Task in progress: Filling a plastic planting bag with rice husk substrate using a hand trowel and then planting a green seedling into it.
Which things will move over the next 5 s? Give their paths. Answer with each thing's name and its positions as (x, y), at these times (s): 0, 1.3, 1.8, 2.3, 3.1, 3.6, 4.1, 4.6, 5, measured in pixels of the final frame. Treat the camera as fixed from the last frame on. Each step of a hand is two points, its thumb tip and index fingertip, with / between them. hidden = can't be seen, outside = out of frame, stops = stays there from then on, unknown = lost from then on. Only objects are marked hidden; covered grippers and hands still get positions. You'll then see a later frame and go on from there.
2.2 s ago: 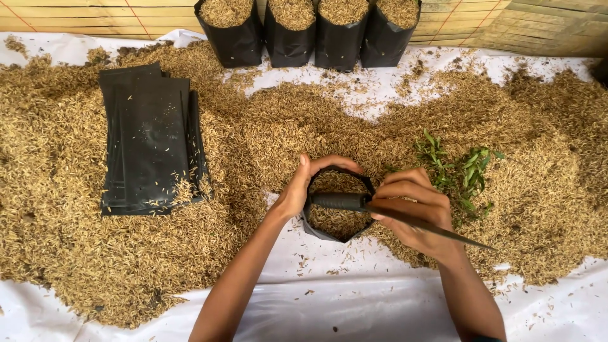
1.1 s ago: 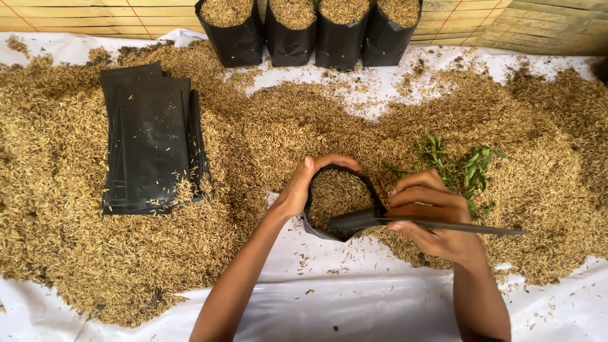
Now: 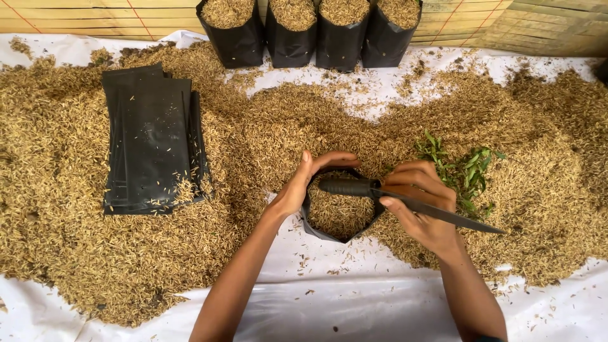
black hand trowel: (404, 200) (426, 180) (459, 148) (428, 111) (377, 116) (410, 148) (409, 159) (409, 111) (359, 116)
left hand: (301, 151)/(357, 155) (339, 186)/(322, 195) (338, 184)/(327, 189) (327, 179)/(323, 173) (317, 182)/(322, 180) (305, 170)/(309, 166) (321, 189)/(325, 184) (325, 205)/(337, 198) (322, 215)/(335, 207)
right hand: (384, 197)/(385, 198) (401, 181)/(403, 180) (411, 170)/(414, 143) (464, 120)/(439, 108) (384, 120)/(378, 117) (424, 143)/(411, 136) (448, 161)/(420, 143) (425, 120)/(416, 110) (363, 118)/(362, 115)

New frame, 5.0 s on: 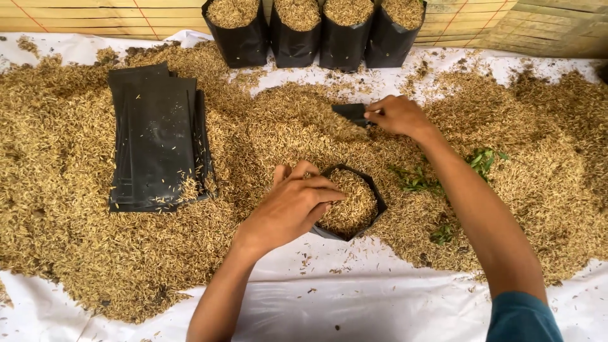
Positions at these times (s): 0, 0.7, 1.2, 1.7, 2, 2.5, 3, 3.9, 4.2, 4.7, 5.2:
black hand trowel: (363, 114) (391, 163) (387, 129) (362, 151) stops
green leafy seedling: hidden hidden hidden hidden hidden (478, 165) (511, 120) (362, 158) (352, 165) (348, 161) (346, 172)
left hand: (326, 211)/(339, 203) (317, 183)/(320, 171) (339, 211)/(345, 207) (340, 207)/(343, 208) (345, 202)/(348, 199) (353, 201)/(352, 193) (363, 187)/(373, 175) (335, 195)/(344, 185) (342, 181)/(339, 177) (345, 180)/(347, 178) (342, 188)/(346, 185)
right hand: (367, 117)/(366, 113) (396, 171)/(390, 154) (402, 137)/(399, 133) (372, 171)/(369, 160) (439, 156)/(431, 146) (477, 155)/(480, 146) (485, 156)/(491, 147) (357, 187)/(354, 175) (355, 185)/(353, 175) (356, 189)/(354, 180) (364, 199)/(357, 186)

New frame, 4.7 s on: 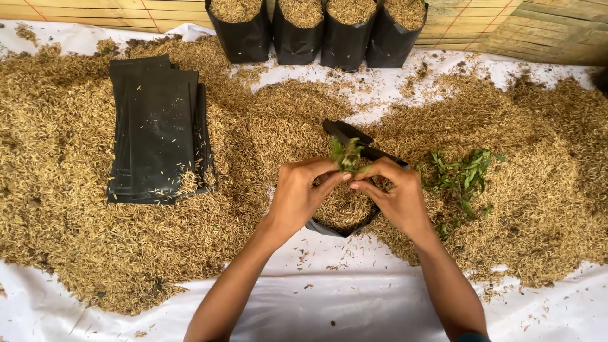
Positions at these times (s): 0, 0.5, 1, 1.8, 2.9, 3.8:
green leafy seedling: (348, 159) (345, 170) (349, 179) (338, 181) (351, 174) (353, 176)
left hand: (345, 177)/(347, 174) (342, 184)/(346, 181) (333, 190)/(343, 184) (333, 201)/(335, 187) (328, 193)/(338, 187) (336, 252)/(307, 176)
right hand: (356, 186)/(354, 177) (363, 196)/(357, 183) (352, 200)/(347, 190) (344, 210)/(343, 197) (383, 155)/(378, 138) (392, 225)/(397, 179)

